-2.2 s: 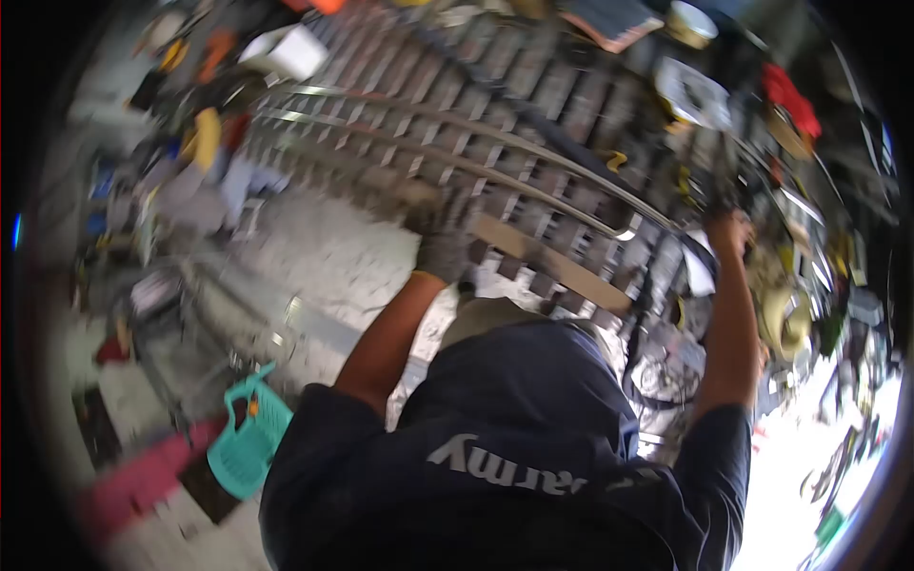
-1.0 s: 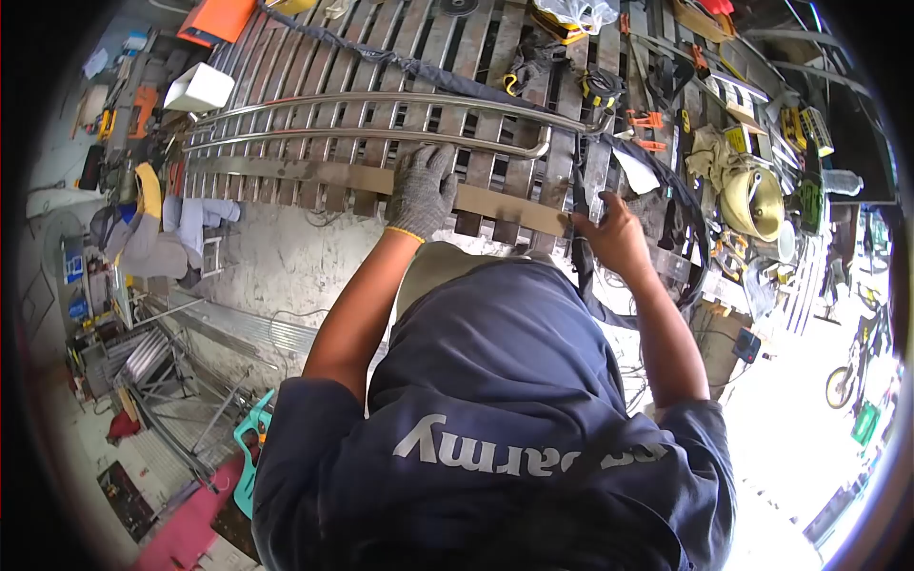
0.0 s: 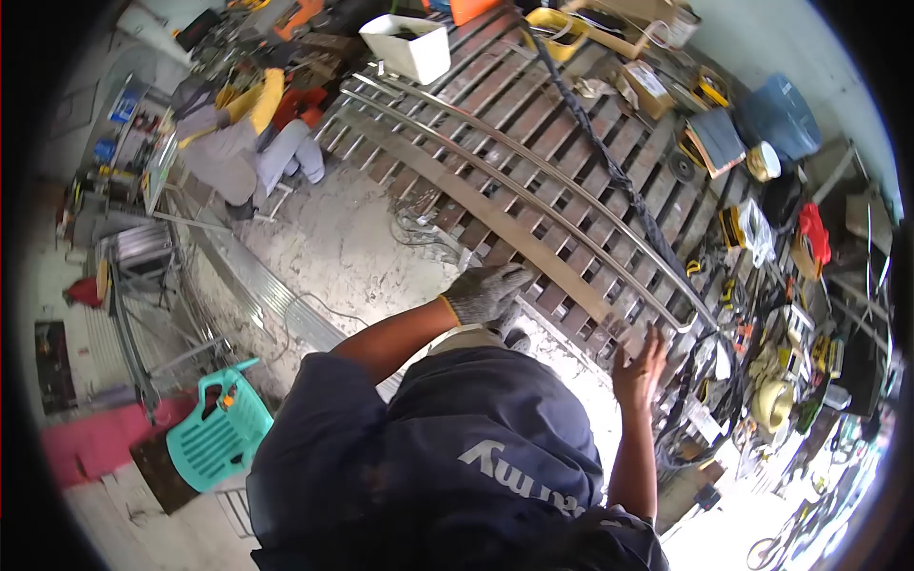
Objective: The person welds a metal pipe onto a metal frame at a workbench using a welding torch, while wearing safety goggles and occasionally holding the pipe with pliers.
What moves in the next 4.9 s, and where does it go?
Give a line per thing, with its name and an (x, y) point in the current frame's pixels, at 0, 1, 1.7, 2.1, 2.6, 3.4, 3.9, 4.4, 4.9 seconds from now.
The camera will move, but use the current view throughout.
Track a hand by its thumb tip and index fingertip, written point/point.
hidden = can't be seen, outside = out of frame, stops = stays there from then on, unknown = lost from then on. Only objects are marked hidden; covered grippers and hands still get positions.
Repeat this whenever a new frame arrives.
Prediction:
left hand: (515, 294)/(528, 273) (311, 244)/(314, 239) (340, 47)/(342, 59) outside outside outside outside (473, 112)/(483, 110) (591, 292)/(617, 274)
right hand: (623, 349)/(652, 322) (444, 299)/(465, 290) (480, 370)/(478, 378) (451, 350)/(462, 357) (388, 331)/(401, 342) (404, 317)/(414, 332) (400, 319)/(413, 331) (420, 359)/(436, 370) (556, 435)/(571, 436)

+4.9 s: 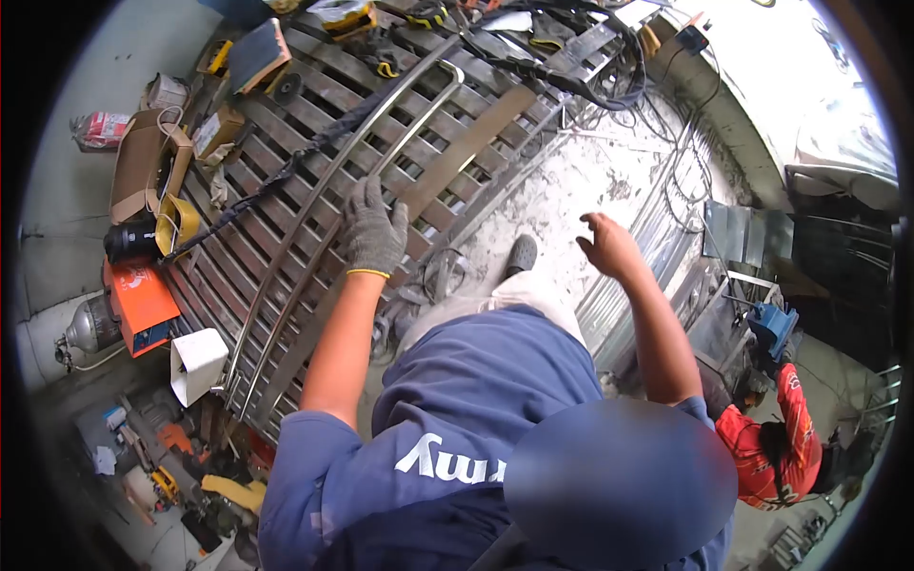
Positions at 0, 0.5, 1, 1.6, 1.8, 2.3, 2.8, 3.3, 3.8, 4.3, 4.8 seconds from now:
black TIG welding torch: (523, 69) (523, 69) (509, 60) (539, 43) (519, 55) (495, 82) (491, 74) (503, 77) (504, 76) (495, 82) (488, 87)
shorter steel pipe with bent ends: (328, 240) (328, 240) (342, 244) (327, 258) (331, 252) (341, 247) (346, 245) (344, 250) (347, 246) (346, 244) (347, 238)
left hand: (398, 204)/(374, 176) (414, 164)/(392, 143) (431, 120)/(421, 109) (433, 131)/(420, 125) (434, 131)/(419, 125) (433, 127)/(418, 123) (431, 126)/(418, 120) (434, 130)/(419, 123) (436, 124)/(425, 120) (433, 121)/(418, 119) (431, 124)/(417, 118)
right hand: (581, 239)/(585, 219) (559, 79)/(562, 46) (531, 72)/(522, 43) (572, 57)/(552, 19) (551, 69)/(527, 32) (526, 92)/(506, 60) (520, 88)/(501, 54) (524, 89)/(508, 61) (525, 94)/(511, 64) (520, 93)/(503, 64) (514, 97)/(494, 68)

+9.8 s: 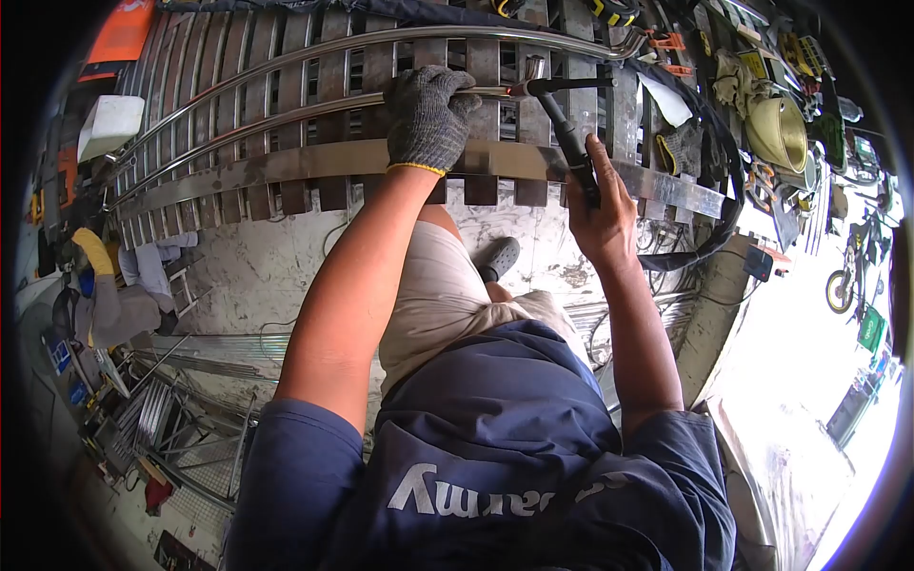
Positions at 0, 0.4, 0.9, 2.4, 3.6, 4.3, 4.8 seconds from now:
black TIG welding torch: (566, 134) (565, 134) (565, 135) (564, 136) (593, 133) (572, 131) (570, 129)
right hand: (575, 176)/(594, 132) (573, 179)/(589, 134) (573, 180)/(588, 136) (574, 178)/(587, 136) (587, 175)/(635, 137) (575, 175)/(602, 131) (573, 173)/(596, 129)

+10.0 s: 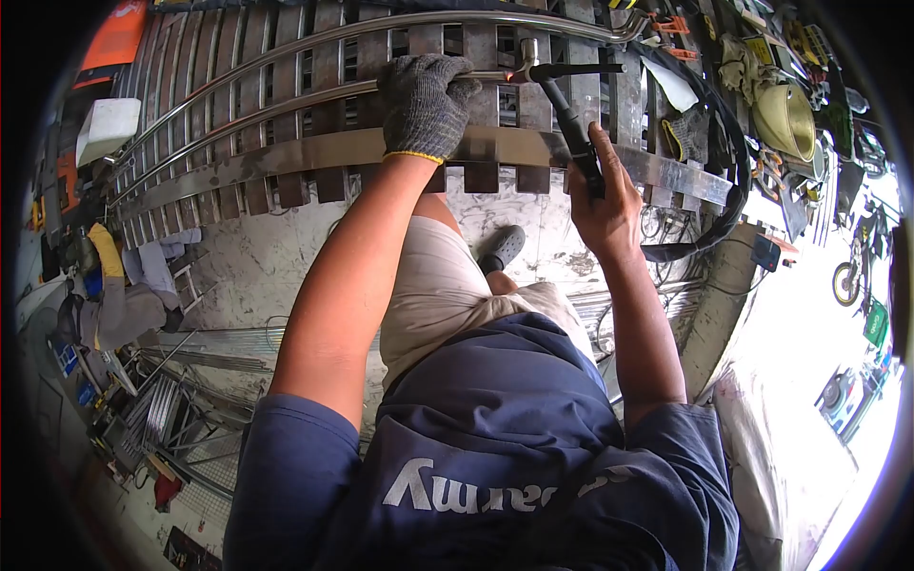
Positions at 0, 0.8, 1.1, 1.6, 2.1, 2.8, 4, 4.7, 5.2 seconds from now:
black TIG welding torch: (567, 118) (567, 120) (566, 120) (565, 122) (565, 123) (661, 131) (660, 132) (652, 137) (657, 129)
shorter steel pipe with bent ends: (306, 98) (306, 99) (306, 99) (307, 100) (307, 100) (323, 94) (324, 98) (260, 128) (271, 130)
left hand: (475, 82)/(465, 65) (476, 84)/(468, 66) (474, 83)/(467, 65) (476, 83)/(467, 66) (474, 84)/(466, 68) (475, 85)/(465, 67) (474, 94)/(466, 67) (472, 102)/(472, 89) (460, 98)/(454, 82)
right hand: (577, 166)/(594, 122) (576, 168)/(591, 125) (577, 168)/(595, 125) (576, 170)/(594, 125) (576, 171)/(598, 126) (644, 148)/(691, 136) (642, 147)/(689, 136) (640, 143)/(674, 126) (643, 144)/(682, 119)

